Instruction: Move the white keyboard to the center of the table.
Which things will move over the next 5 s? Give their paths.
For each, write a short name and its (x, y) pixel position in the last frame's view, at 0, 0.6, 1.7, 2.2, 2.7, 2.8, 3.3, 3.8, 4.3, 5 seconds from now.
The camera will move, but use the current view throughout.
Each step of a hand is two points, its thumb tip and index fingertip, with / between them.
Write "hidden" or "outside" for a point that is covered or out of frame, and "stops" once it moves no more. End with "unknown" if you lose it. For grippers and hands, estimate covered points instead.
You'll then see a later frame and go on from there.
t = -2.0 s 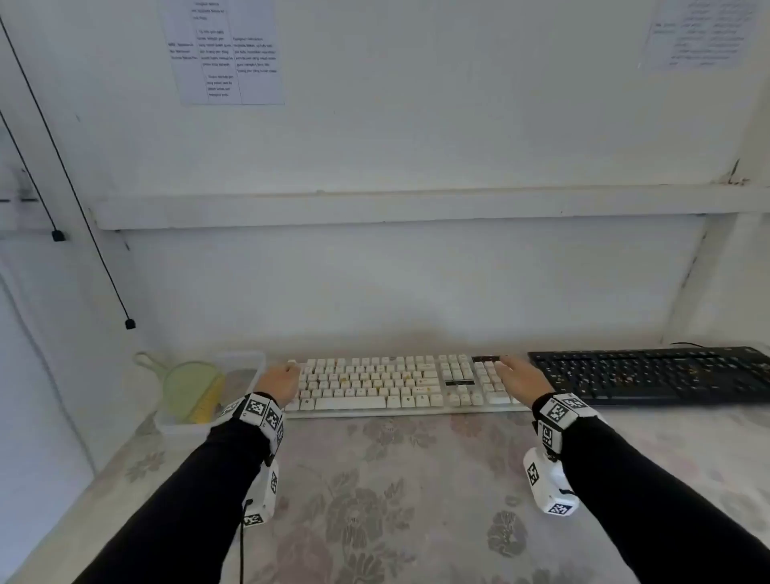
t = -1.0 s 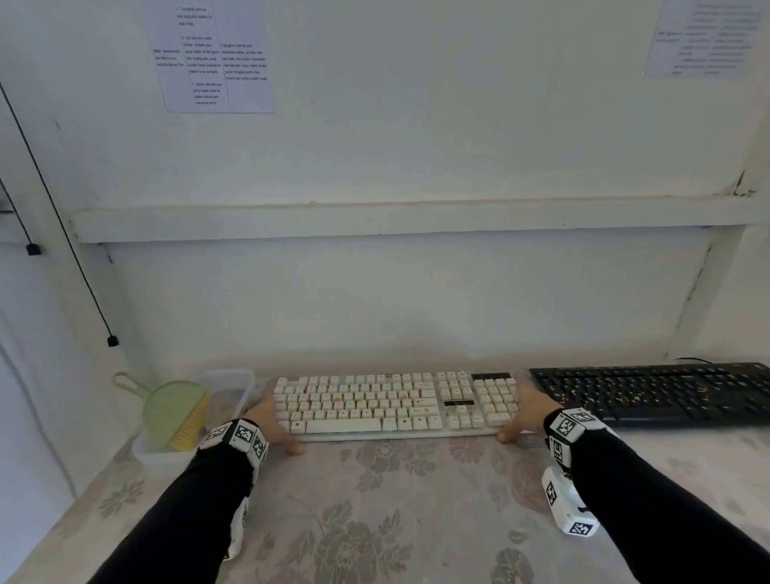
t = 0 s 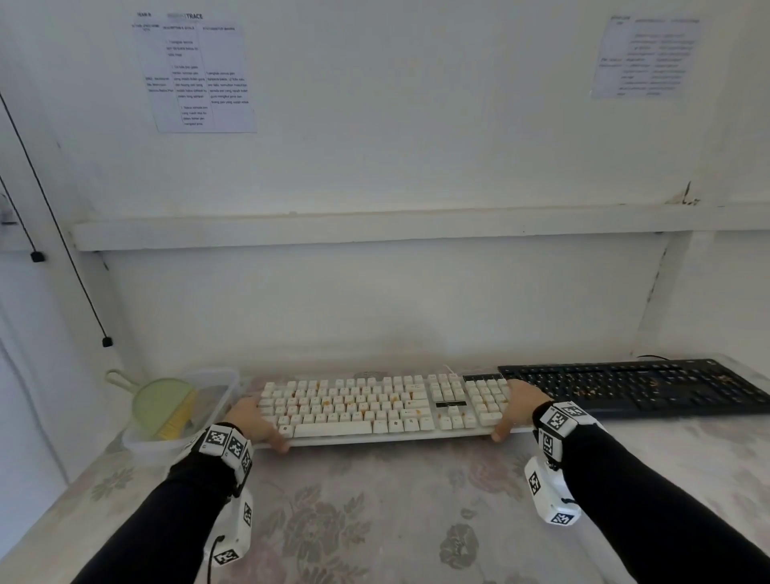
white keyboard: (385, 407) (435, 446) (486, 483) (494, 476) (496, 476) (497, 478) (505, 485) (505, 487) (506, 485) (541, 496)
left hand: (283, 447)/(258, 403) (321, 518)/(294, 453) (379, 563)/(341, 489) (392, 555)/(350, 476) (395, 553)/(345, 474) (394, 553)/(345, 475) (401, 566)/(353, 487) (406, 570)/(354, 487) (392, 583)/(357, 489) (226, 470)/(215, 445)
right hand: (490, 435)/(508, 390) (587, 501)/(588, 435) (668, 558)/(661, 475) (671, 551)/(666, 462) (681, 552)/(671, 465) (684, 555)/(674, 467) (706, 570)/(690, 477) (707, 578)/(692, 480) (706, 560)/(704, 486) (348, 449)/(367, 407)

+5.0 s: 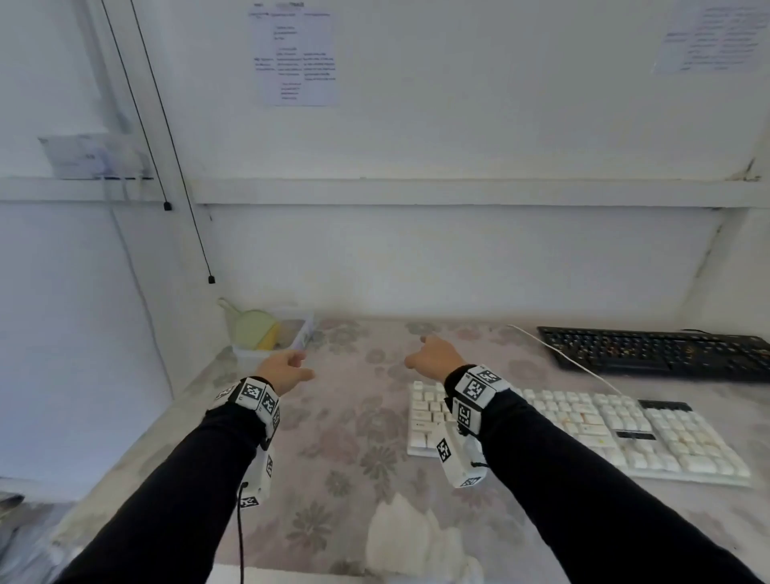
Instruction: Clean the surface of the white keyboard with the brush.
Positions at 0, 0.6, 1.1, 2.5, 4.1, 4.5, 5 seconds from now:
clear plastic container: (274, 343) (270, 342) (271, 341) (330, 404) (343, 401) (343, 404) (365, 393)
green brush with yellow bristles: (255, 329) (255, 329) (253, 327) (307, 387) (328, 359) (366, 332) (497, 323)
left hand: (312, 373)/(301, 356) (237, 370)/(221, 341) (251, 360)/(248, 338) (310, 440)/(300, 389) (330, 444)/(310, 372) (331, 445)/(315, 374) (375, 348)/(365, 331)
right hand: (409, 361)/(423, 335) (279, 359)/(289, 351) (257, 358)/(295, 329) (336, 439)/(364, 391) (333, 375)/(337, 367) (371, 342)/(374, 341) (516, 335)/(518, 325)

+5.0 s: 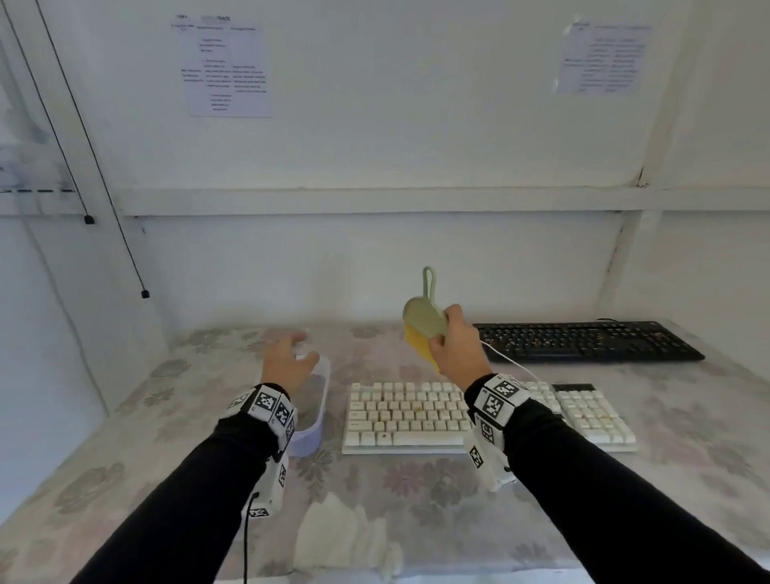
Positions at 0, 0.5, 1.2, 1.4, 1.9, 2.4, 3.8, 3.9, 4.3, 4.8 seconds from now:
green brush with yellow bristles: (423, 323) (500, 347) (470, 329) (452, 320) (394, 337) (388, 354) (412, 361) (429, 361) (459, 350) (464, 362)
left hand: (312, 354)/(302, 338) (362, 375)/(356, 383) (354, 359)/(352, 370) (351, 362)/(362, 374) (356, 360)/(374, 376) (354, 359)/(374, 373) (355, 368)/(370, 377) (357, 365)/(370, 375) (353, 365)/(370, 369) (351, 364)/(369, 367)
right hand: (439, 334)/(440, 324) (521, 351)/(520, 341) (488, 332)/(488, 323) (473, 324)/(476, 314) (414, 336)/(418, 325) (405, 355)/(396, 332) (436, 354)/(419, 348) (454, 356)/(439, 351) (482, 347)/(468, 332) (494, 359)/(478, 358)

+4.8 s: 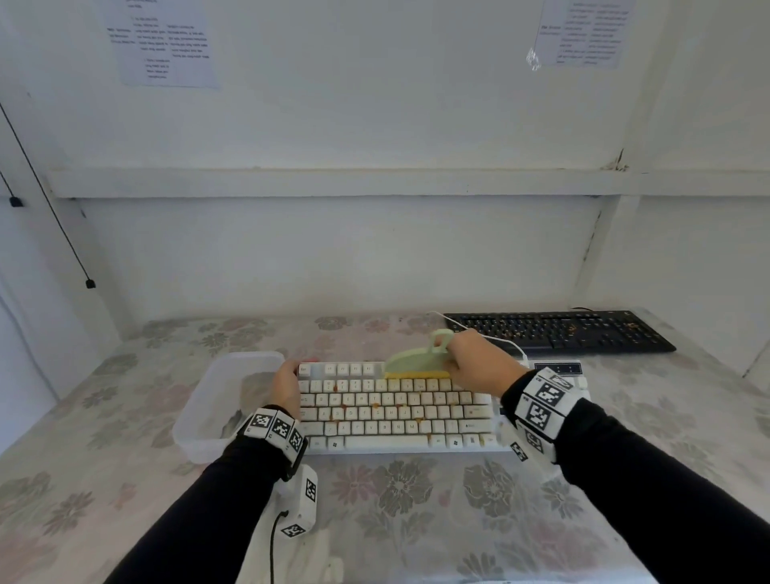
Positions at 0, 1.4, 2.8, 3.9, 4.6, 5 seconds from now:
green brush with yellow bristles: (419, 361) (473, 346) (543, 354) (553, 355) (315, 358) (384, 361)
left hand: (302, 362)/(321, 365) (303, 363)/(321, 366) (304, 361)/(320, 366) (303, 362)/(319, 365) (296, 370)/(306, 374) (305, 360)/(319, 365)
right hand: (450, 359)/(434, 357) (496, 345)/(495, 346) (571, 349)/(554, 346) (580, 356)/(567, 352) (335, 356)/(322, 341) (411, 360)/(393, 352)

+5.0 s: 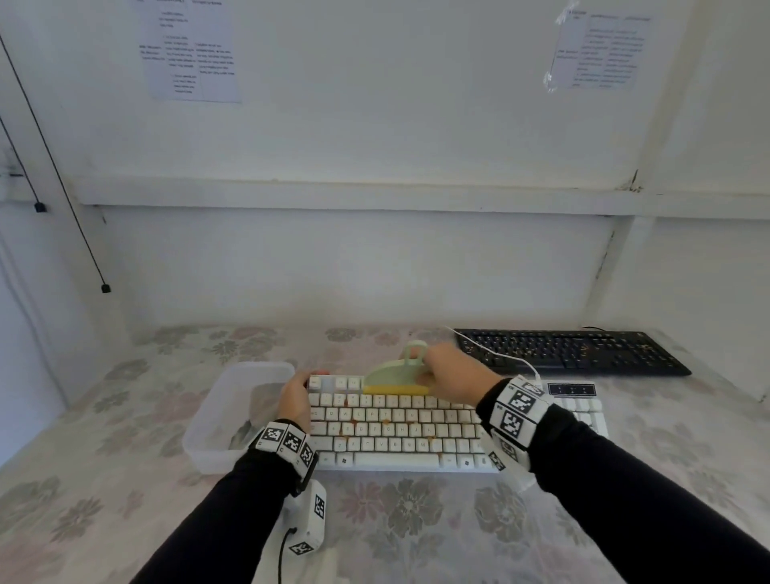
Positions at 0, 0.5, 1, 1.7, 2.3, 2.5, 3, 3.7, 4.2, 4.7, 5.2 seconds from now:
green brush with yellow bristles: (396, 377) (541, 380) (602, 366) (335, 380) (398, 395) (433, 395) (394, 366) (389, 367) (389, 391) (377, 394) (384, 386)
left hand: (316, 372)/(330, 378) (312, 372)/(331, 380) (308, 374)/(330, 377) (301, 380)/(317, 383) (309, 376)/(330, 377) stops
right hand: (424, 376)/(406, 368) (573, 383)/(560, 374) (639, 361)/(623, 360) (353, 377)/(341, 363) (416, 389)/(416, 386) (451, 394)/(453, 393) (416, 367)/(395, 352) (408, 368)/(399, 366) (409, 388)/(388, 376) (395, 390)/(378, 383) (402, 386)/(385, 378)

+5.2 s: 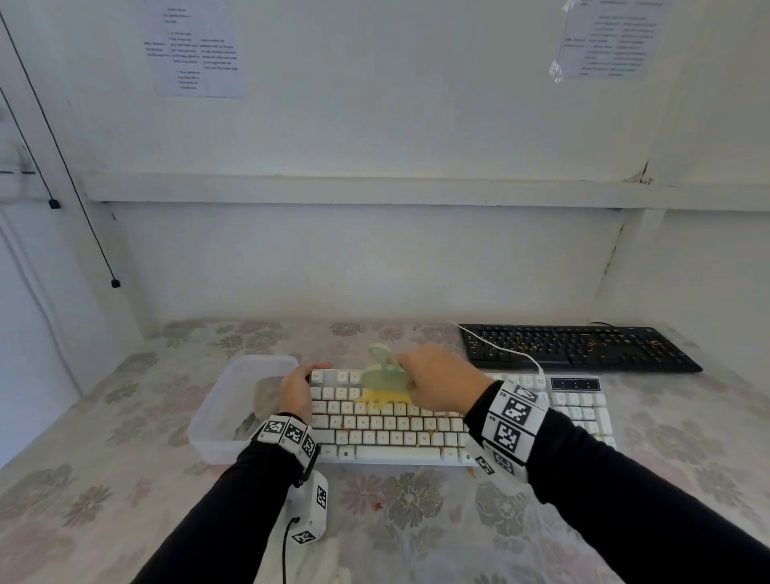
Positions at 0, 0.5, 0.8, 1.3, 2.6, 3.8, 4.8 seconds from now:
green brush with yellow bristles: (385, 379) (399, 388) (476, 387) (389, 369) (545, 392) (608, 389) (346, 403)
right hand: (402, 380)/(386, 371) (420, 384)/(413, 380) (502, 386)/(489, 382) (407, 377)/(385, 363) (567, 390)/(562, 395) (635, 394)/(615, 389) (379, 403)/(351, 395)

